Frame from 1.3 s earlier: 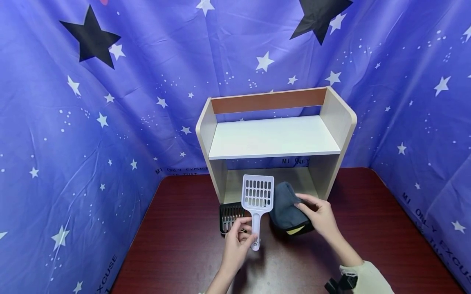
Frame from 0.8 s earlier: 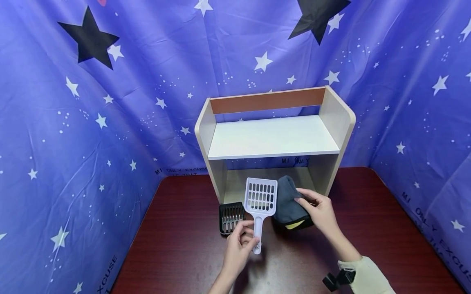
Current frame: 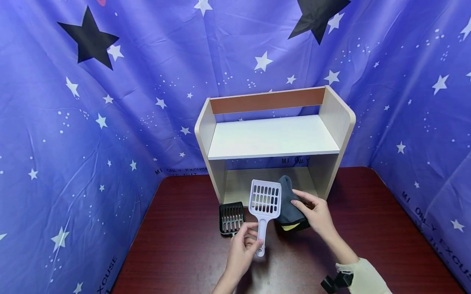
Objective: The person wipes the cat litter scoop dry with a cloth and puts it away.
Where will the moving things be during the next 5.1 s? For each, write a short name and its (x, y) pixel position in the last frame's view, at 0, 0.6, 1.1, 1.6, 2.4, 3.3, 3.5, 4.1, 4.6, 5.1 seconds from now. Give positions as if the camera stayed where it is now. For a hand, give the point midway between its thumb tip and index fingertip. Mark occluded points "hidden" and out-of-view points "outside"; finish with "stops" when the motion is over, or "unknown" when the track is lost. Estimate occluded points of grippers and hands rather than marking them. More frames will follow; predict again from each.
light purple litter scoop: (263, 211) (262, 207) (259, 205) (257, 202) (260, 203) (259, 202) (257, 200) (250, 195) (243, 185) (237, 172)
dark gray and yellow cloth: (291, 205) (288, 210) (283, 218) (279, 224) (278, 226) (280, 233) (283, 233) (292, 235) stops
left hand: (265, 236) (265, 232) (262, 229) (261, 227) (263, 228) (261, 226) (260, 225) (254, 218) (247, 208) (240, 196)
right hand: (297, 197) (294, 203) (289, 212) (282, 218) (279, 222) (285, 224) (291, 224) (303, 225) stops

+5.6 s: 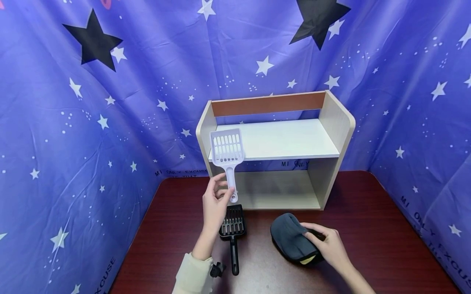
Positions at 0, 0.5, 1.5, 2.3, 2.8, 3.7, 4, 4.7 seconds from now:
light purple litter scoop: (228, 158) (222, 143) (225, 133) (226, 138) stops
left hand: (233, 182) (228, 166) (227, 149) (227, 151) (225, 156) (223, 194) (223, 210) (226, 238)

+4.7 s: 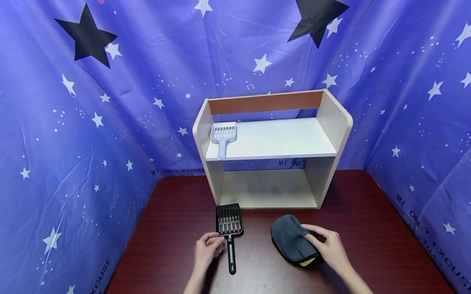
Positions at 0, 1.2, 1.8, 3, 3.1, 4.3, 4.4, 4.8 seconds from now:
black litter scoop: (230, 229) (230, 229) (234, 228) (259, 230) (259, 231) (266, 237) stops
dark gray and yellow cloth: (296, 240) (295, 240) (292, 241) (284, 241) stops
left hand: (223, 237) (233, 248) (231, 243) (246, 244) (247, 244) (257, 246) stops
right hand: (307, 232) (306, 232) (302, 232) (283, 224) (283, 222) (283, 222) (284, 222) (288, 220)

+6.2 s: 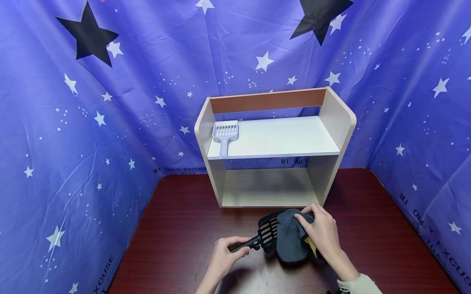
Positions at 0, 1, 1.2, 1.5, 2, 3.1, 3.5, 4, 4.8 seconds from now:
dark gray and yellow cloth: (295, 236) (283, 236) (283, 237) (283, 238) (285, 242) (290, 238) (291, 237) (294, 232) (293, 229)
left hand: (254, 247) (254, 244) (256, 245) (258, 245) (262, 246) (260, 245) (257, 244) (254, 244) (249, 239)
right hand: (303, 216) (289, 217) (287, 218) (287, 220) (287, 222) (297, 217) (299, 216) (304, 214) (303, 214)

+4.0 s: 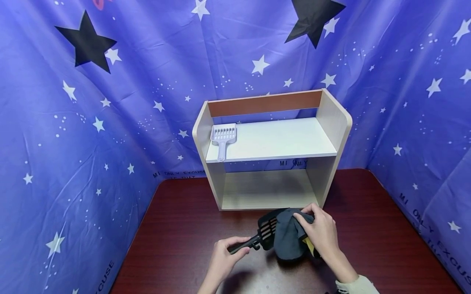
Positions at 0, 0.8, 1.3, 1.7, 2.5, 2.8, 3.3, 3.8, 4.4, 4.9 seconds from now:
black litter scoop: (264, 234) (259, 229) (261, 228) (261, 228) (254, 222) (252, 221) (255, 227) (261, 234) (267, 237) (267, 237)
dark gray and yellow cloth: (293, 234) (292, 231) (286, 236) (283, 237) (291, 233) (298, 231) (301, 221) (297, 217) (287, 216) (282, 216)
left hand: (253, 246) (248, 241) (249, 239) (249, 239) (240, 237) (237, 236) (237, 240) (243, 245) (247, 248) (247, 247)
right hand: (303, 216) (302, 216) (295, 220) (291, 221) (300, 218) (307, 214) (310, 208) (304, 205) (294, 207) (288, 209)

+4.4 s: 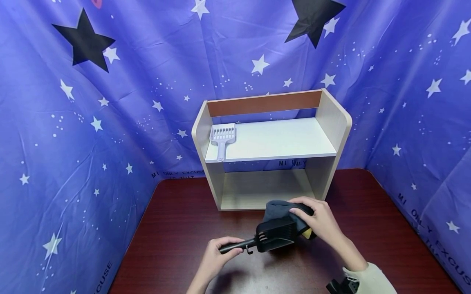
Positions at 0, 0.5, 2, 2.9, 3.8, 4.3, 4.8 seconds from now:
black litter scoop: (266, 238) (267, 237) (260, 231) (256, 227) (263, 231) stops
dark gray and yellow cloth: (287, 216) (282, 217) (279, 218) (291, 220) (275, 214) (267, 218) (268, 218)
left hand: (246, 248) (247, 247) (240, 241) (235, 240) (242, 241) stops
right hand: (293, 208) (288, 209) (290, 216) (298, 208) (282, 205) (276, 218) (280, 218)

